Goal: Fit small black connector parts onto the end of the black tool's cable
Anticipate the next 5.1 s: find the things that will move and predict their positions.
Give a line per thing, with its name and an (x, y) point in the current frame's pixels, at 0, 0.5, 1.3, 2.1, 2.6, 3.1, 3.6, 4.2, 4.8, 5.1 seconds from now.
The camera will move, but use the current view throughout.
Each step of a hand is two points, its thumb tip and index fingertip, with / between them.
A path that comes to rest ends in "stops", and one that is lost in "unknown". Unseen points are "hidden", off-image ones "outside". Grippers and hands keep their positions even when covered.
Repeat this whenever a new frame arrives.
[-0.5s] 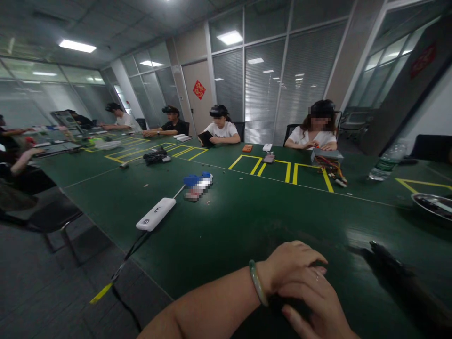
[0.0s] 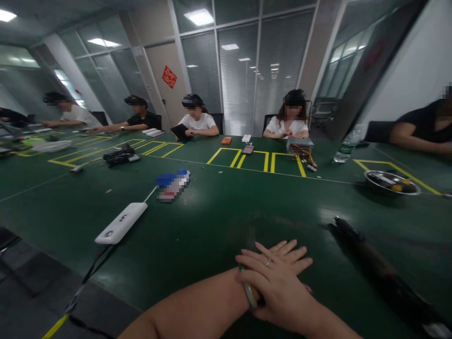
black electric screwdriver with cable: (374, 262) (374, 262) (386, 274) (256, 224) (250, 226) (247, 225) (247, 225) stops

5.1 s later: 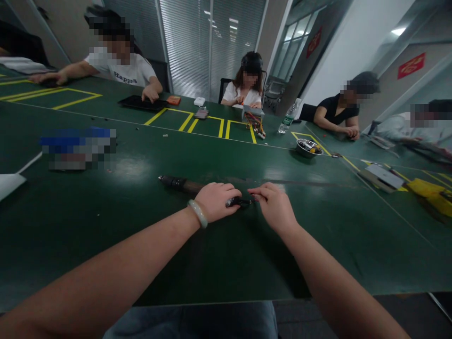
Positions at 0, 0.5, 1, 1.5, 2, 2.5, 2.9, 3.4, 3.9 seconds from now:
right hand: (258, 195)/(249, 192) (254, 202)/(250, 201) (253, 203)/(248, 203) (251, 206)/(248, 204) (252, 205)/(249, 202) (252, 206)/(249, 203) (251, 207)/(251, 203) (250, 208)/(249, 201) (246, 205)/(243, 203)

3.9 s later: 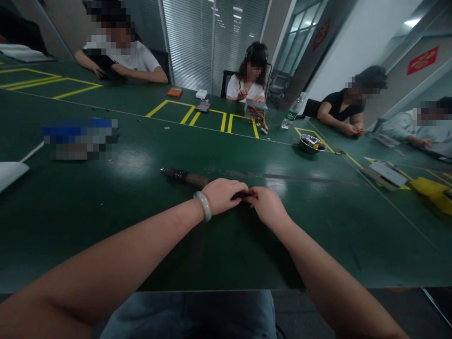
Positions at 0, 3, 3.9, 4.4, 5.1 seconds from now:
black electric screwdriver with cable: (203, 184) hidden (201, 170) stops
left hand: (242, 200)/(246, 193) (201, 153)/(205, 149) (222, 177)/(224, 161) (223, 180)/(223, 165) (224, 181)/(222, 168)

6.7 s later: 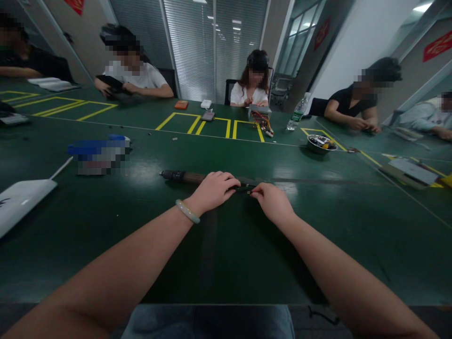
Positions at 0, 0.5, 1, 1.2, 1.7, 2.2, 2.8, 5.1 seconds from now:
black electric screwdriver with cable: (200, 180) (198, 181) (194, 181) (194, 181) (192, 180) (192, 180) (192, 181) (381, 220)
left hand: (235, 190)/(239, 185) (234, 195)/(238, 190) (234, 194)/(237, 190) (233, 194)/(236, 190) (234, 194)/(236, 190) (234, 194)/(236, 191) (234, 193)/(236, 188) (195, 159)/(195, 149)
right hand: (254, 194)/(253, 195) (252, 192)/(251, 194) (248, 195)/(246, 196) (246, 195)/(243, 196) (246, 195)/(244, 196) (243, 195)/(242, 195) (242, 191)/(240, 189) unknown

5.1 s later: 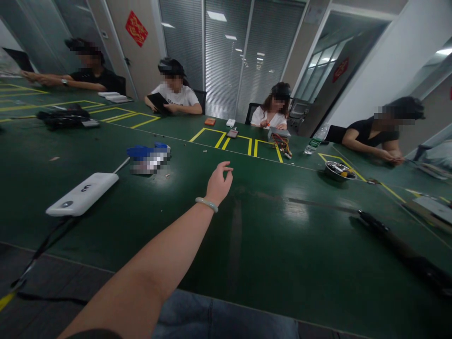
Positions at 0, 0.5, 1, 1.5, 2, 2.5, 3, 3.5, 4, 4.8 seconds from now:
black electric screwdriver with cable: (403, 250) (403, 250) (284, 204) (241, 188) (237, 188) (227, 192) (221, 194) stops
left hand: (231, 173)/(231, 164) (225, 171)/(229, 166) (231, 170)/(234, 164) (243, 181)/(247, 171) (255, 202)/(258, 187) (238, 205)/(245, 194) (250, 208)/(252, 201) (254, 208)/(251, 201) (254, 209)/(255, 206) (253, 208)/(253, 205)

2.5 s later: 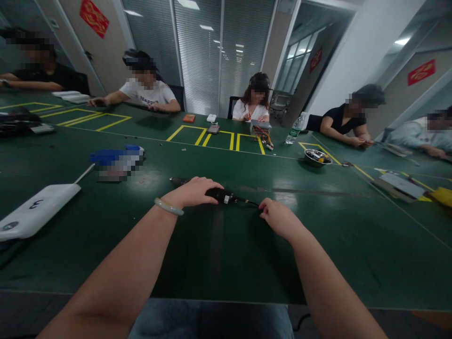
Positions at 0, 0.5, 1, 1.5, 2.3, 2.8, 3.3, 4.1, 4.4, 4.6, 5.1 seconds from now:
left hand: (217, 201)/(223, 189) (229, 203)/(231, 196) (233, 203)/(230, 196) (233, 203)/(235, 200) (232, 203)/(233, 200) (233, 203)/(233, 198) (233, 204)/(234, 201) (234, 204)/(234, 201) (234, 203)/(233, 200) (234, 204)/(233, 200) (220, 179)/(221, 175)
right hand: (263, 215)/(259, 209) (260, 199)/(255, 199) (253, 203)/(249, 201) (248, 202)/(244, 202) (241, 204)/(238, 203) (240, 204)/(237, 203) (241, 204)/(238, 203) (241, 203)/(238, 202) (240, 201)/(238, 195) (237, 202)/(236, 198) (239, 201)/(238, 200)

